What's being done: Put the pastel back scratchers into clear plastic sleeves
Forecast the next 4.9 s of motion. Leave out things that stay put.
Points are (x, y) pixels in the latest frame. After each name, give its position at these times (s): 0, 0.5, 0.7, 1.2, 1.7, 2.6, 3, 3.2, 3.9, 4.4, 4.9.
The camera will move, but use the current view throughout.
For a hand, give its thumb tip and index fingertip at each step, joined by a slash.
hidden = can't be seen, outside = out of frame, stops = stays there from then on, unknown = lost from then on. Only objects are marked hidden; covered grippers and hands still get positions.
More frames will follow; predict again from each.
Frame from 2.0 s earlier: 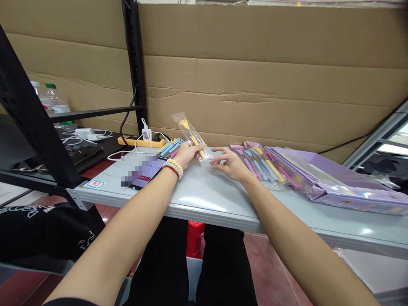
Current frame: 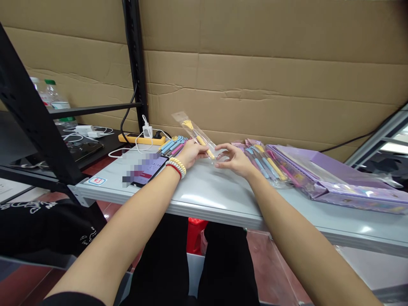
yellow back scratcher in clear sleeve: (198, 139) (196, 141) (196, 139) (199, 138) (194, 142) (201, 134) (203, 134) (198, 134) (200, 137) (204, 132) (207, 134)
left hand: (210, 148)/(207, 144) (206, 143)/(205, 144) (208, 144)/(207, 144) (212, 143)/(212, 147) (204, 144)/(204, 145) (211, 151)/(209, 144) (215, 150)/(211, 143) (211, 146)/(207, 142) (212, 148)/(209, 144) (218, 152)/(211, 142) (219, 162)/(214, 142)
right hand: (214, 166)/(216, 152) (211, 165)/(208, 158) (211, 162)/(206, 157) (209, 164)/(203, 155) (212, 160)/(206, 155) (209, 166)/(212, 165) (212, 175)/(208, 164) (213, 173)/(208, 161) (213, 162)/(214, 160) (211, 158)/(217, 160) (211, 160)/(220, 160)

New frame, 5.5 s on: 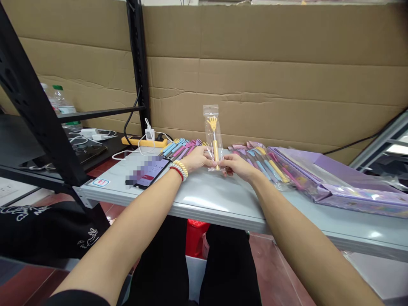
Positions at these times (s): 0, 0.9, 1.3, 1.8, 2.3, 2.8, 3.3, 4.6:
left hand: (222, 167)/(220, 155) (224, 160)/(221, 161) (227, 159)/(215, 168) (228, 158)/(215, 165) (226, 160)/(212, 167) (223, 160)/(212, 166) stops
right hand: (215, 164)/(218, 168) (218, 156)/(221, 168) (218, 156)/(223, 168) (220, 153)/(225, 167) (218, 156)/(226, 169) (218, 156)/(226, 169) (218, 156)/(224, 169) (219, 154)/(228, 166)

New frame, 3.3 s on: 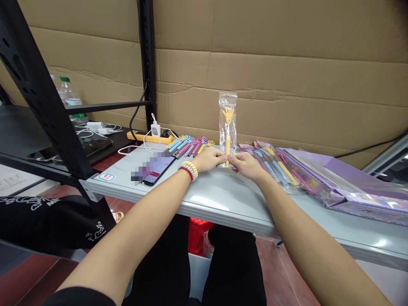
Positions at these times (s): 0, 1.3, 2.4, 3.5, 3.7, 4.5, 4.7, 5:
yellow back scratcher in clear sleeve: (228, 134) (230, 133) (227, 138) (222, 138) (222, 136) (220, 144) (222, 143) (224, 139)
left hand: (231, 159)/(218, 165) (233, 156)/(218, 162) (237, 152)/(221, 163) (225, 159)/(219, 167) (225, 159)/(222, 166) (225, 161)/(217, 168) (228, 161)/(220, 168) (230, 157)/(224, 165)
right hand: (227, 155)/(232, 168) (227, 153)/(236, 165) (230, 150)/(233, 165) (225, 155)/(229, 168) (225, 158)/(225, 157) (226, 162)/(228, 168) (226, 161)/(228, 168) (230, 158)/(232, 164)

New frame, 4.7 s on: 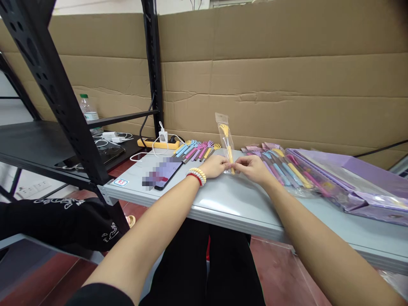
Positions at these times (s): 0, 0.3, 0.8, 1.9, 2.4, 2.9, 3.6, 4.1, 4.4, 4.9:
yellow back scratcher in clear sleeve: (228, 146) (230, 143) (230, 147) (221, 150) (226, 146) (242, 144) (240, 151) (237, 156) (246, 146) (280, 159)
left hand: (234, 164)/(227, 171) (237, 161)/(231, 169) (238, 164)/(229, 172) (238, 154)/(229, 175) (238, 158)/(232, 171) (224, 165)/(220, 171) (219, 166)/(217, 168) (214, 167)/(212, 166) stops
right hand: (232, 165)/(235, 171) (236, 161)/(239, 167) (233, 163)/(239, 173) (229, 170)/(245, 172) (238, 162)/(240, 170) (246, 158)/(248, 167) (244, 163)/(248, 171) (242, 166)/(244, 174) (246, 162)/(247, 166) (277, 174)/(282, 179)

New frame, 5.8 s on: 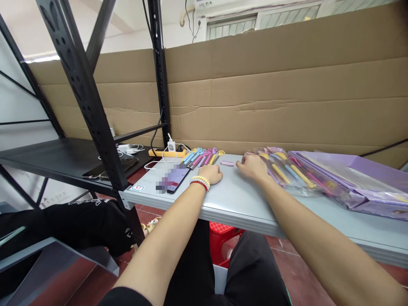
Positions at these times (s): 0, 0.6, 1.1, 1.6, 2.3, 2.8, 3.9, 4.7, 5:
left hand: (219, 173)/(218, 173) (222, 171)/(219, 169) (223, 172)/(216, 169) (222, 172)/(216, 168) (224, 172)/(217, 166) (218, 169)/(213, 163) (211, 168)/(211, 164) (210, 169)/(210, 165) (210, 170)/(208, 166)
right hand: (239, 163)/(241, 166) (238, 170)/(239, 174) (237, 170)/(239, 174) (237, 171)/(238, 175) (235, 172)/(237, 176) (236, 172)/(238, 176) (236, 172)/(238, 176) stops

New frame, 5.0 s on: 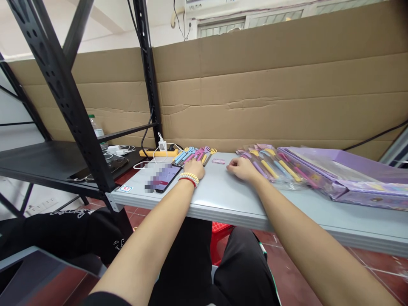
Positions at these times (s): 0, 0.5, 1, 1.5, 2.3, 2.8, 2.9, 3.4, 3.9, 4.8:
purple back scratcher: (201, 156) (201, 156) (201, 156) (201, 156) (219, 160) (212, 161) (201, 157) stops
left hand: (201, 168)/(199, 165) (199, 165)/(194, 160) (194, 164)/(193, 163) (193, 164)/(193, 164) (212, 162)/(213, 163) (209, 162)/(206, 163) (198, 160)/(195, 161) (197, 164)/(192, 159) (201, 166)/(196, 163) (206, 167)/(205, 164)
right hand: (229, 168)/(229, 171) (229, 168)/(230, 171) (228, 168)/(230, 171) (227, 169)/(229, 172) (226, 162)/(228, 157) (227, 165)/(228, 154) (227, 166)/(227, 156) (226, 169)/(224, 166) (226, 170)/(225, 170) (226, 170)/(225, 172)

